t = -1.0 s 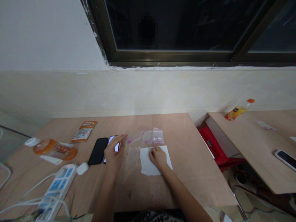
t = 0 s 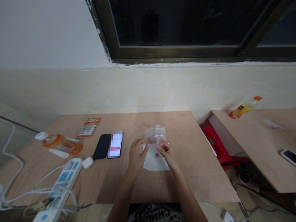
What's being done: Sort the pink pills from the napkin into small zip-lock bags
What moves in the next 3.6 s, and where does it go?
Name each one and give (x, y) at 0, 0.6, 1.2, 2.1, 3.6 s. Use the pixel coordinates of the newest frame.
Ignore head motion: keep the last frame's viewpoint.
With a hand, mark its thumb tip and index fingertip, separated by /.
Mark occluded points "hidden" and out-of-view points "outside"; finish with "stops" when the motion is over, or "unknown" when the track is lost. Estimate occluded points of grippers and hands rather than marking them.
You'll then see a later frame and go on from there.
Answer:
small clear zip-lock bag: (152, 142) (154, 154) (156, 152) (153, 152) (149, 150)
left hand: (147, 144)/(148, 141) (154, 151)/(155, 152) (151, 154)/(152, 158) (151, 155)/(151, 153) (147, 150)/(144, 142)
right hand: (157, 146)/(158, 149) (154, 152)/(154, 154) (161, 152)/(160, 154) (157, 150)/(154, 153) (155, 147)/(157, 153)

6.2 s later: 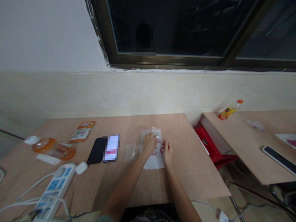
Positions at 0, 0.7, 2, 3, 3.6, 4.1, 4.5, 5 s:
small clear zip-lock bag: (146, 135) (147, 135) (143, 137) (151, 146) (152, 146) (152, 146) (151, 147) (154, 147)
right hand: (167, 141)/(163, 143) (165, 143)/(162, 144) (154, 142)/(151, 142) (152, 148)/(150, 149) (152, 147)/(152, 151) (152, 147)/(152, 150) (152, 147)/(151, 151) (159, 144)/(157, 145)

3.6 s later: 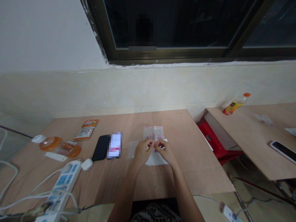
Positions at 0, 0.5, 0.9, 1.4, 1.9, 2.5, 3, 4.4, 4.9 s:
small clear zip-lock bag: (154, 142) (153, 143) (153, 144) (155, 144) (155, 142) (152, 140) (152, 138) (148, 139) (130, 144)
left hand: (153, 143)/(155, 146) (153, 144)/(154, 147) (150, 144)/(151, 147) (152, 146)/(153, 149) (149, 142)/(150, 143) (148, 142)/(150, 145) (147, 142)/(149, 143) (144, 144)/(146, 143) (141, 156)/(131, 145)
right hand: (154, 144)/(154, 147) (154, 144)/(154, 147) (154, 144)/(153, 147) (160, 141)/(159, 142) (162, 140)/(160, 140) (159, 140)/(157, 144) (161, 138)/(157, 145) (158, 141)/(159, 147) (171, 137)/(168, 143)

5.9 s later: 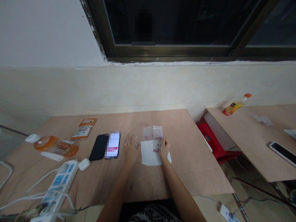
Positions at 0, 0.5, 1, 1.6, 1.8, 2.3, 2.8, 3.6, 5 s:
small clear zip-lock bag: (148, 133) (148, 133) (148, 133) (148, 133) (148, 133) (148, 133) (150, 135) (151, 141) (154, 148)
left hand: (139, 143)/(134, 136) (135, 145)/(133, 139) (141, 147)/(139, 139) (143, 142)/(141, 136) (150, 145)/(151, 141) (150, 143)/(151, 137) (145, 137)/(142, 134) (145, 140)/(142, 137) (153, 146)/(156, 147)
right hand: (165, 137)/(162, 144) (165, 137)/(161, 144) (165, 137)/(161, 144) (165, 137)/(162, 144) (165, 137)/(162, 144) (166, 138)/(160, 143) (165, 138)/(162, 144) (157, 143)/(156, 146) (154, 148)/(154, 149)

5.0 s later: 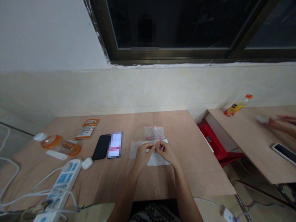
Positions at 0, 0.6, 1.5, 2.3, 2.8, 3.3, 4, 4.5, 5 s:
small clear zip-lock bag: (154, 148) (155, 149) (153, 145) (154, 143) (154, 141) (153, 145) (156, 140) (158, 139) (158, 139)
left hand: (154, 146)/(157, 147) (154, 146)/(156, 149) (149, 145)/(151, 148) (148, 141)/(149, 144) (148, 141)/(148, 145) (149, 141)/(149, 144) (147, 141)/(149, 138) (149, 143)/(152, 138) (149, 143)/(152, 140)
right hand: (155, 148)/(155, 149) (154, 146)/(156, 150) (157, 144)/(158, 147) (161, 141)/(160, 143) (161, 139)/(162, 145) (159, 140)/(158, 143) (163, 138)/(160, 140) (163, 138)/(162, 142) (163, 138)/(163, 143)

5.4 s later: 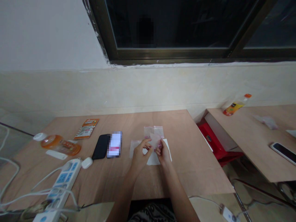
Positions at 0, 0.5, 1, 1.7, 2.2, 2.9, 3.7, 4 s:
small clear zip-lock bag: (155, 140) (150, 138) (135, 145) (136, 144) (134, 147) stops
left hand: (153, 147)/(152, 141) (149, 145)/(150, 141) (137, 143)/(136, 137) (144, 163)/(137, 152) (146, 161)/(147, 154) (158, 149)/(161, 142) (152, 135)/(152, 132) (145, 134)/(141, 133)

